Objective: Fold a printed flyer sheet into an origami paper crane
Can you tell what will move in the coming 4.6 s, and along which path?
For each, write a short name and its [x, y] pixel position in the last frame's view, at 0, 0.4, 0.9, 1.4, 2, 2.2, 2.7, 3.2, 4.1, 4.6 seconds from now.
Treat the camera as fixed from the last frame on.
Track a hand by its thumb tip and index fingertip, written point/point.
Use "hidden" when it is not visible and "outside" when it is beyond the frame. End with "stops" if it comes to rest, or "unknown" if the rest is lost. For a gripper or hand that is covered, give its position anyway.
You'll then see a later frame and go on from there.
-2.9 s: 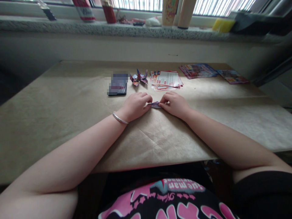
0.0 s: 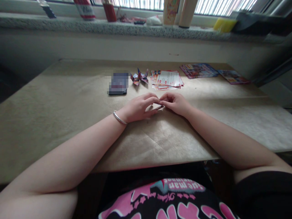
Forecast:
left hand: [157, 111]/[161, 105] [156, 108]/[159, 107] [157, 106]/[157, 108] [155, 103]/[156, 103] [154, 103]/[153, 104] [156, 104]/[155, 103] [156, 105]/[157, 106] [153, 104]/[155, 104] [155, 106]/[153, 106] [151, 107]/[152, 108]

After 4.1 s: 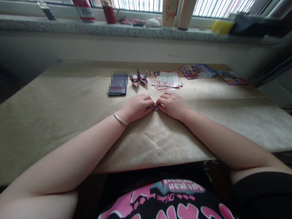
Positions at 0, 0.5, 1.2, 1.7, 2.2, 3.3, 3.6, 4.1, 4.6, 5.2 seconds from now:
partly folded printed paper crane: [156, 108] [155, 107] [154, 107] [154, 106] [154, 105] [155, 107] [155, 106] [155, 102] stops
left hand: [154, 107]/[153, 107] [151, 108]/[151, 109] [146, 109]/[148, 111] [147, 106]/[147, 107] [151, 105]/[150, 101] [156, 101]/[153, 104] [156, 104]/[155, 104] [154, 102]/[154, 105] [156, 107]/[157, 107] [155, 106]/[154, 108]
right hand: [158, 105]/[157, 106] [158, 108]/[157, 109] [160, 109]/[158, 110] [159, 106]/[159, 108] [155, 109]/[157, 104] [154, 110]/[159, 110] [153, 109]/[160, 109] [154, 109]/[159, 108] [153, 107]/[160, 107] [156, 107]/[160, 109]

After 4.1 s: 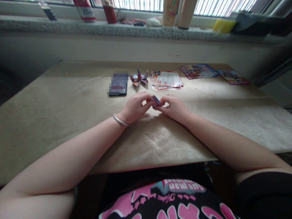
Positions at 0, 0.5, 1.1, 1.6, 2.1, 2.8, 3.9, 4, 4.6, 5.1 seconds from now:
partly folded printed paper crane: [156, 102] [156, 101] [155, 102] [155, 102] [154, 103] [154, 109] [152, 110] stops
left hand: [155, 102]/[154, 105] [157, 107]/[158, 107] [155, 106]/[154, 108] [154, 105]/[153, 107] [154, 102]/[151, 106] [159, 104]/[154, 106] [158, 105]/[154, 108] stops
right hand: [154, 109]/[159, 108] [154, 107]/[160, 107] [157, 108]/[161, 110] [156, 109]/[160, 111] [155, 110]/[161, 112] [157, 105]/[156, 103] [155, 107]/[157, 105] [154, 107]/[156, 105] stops

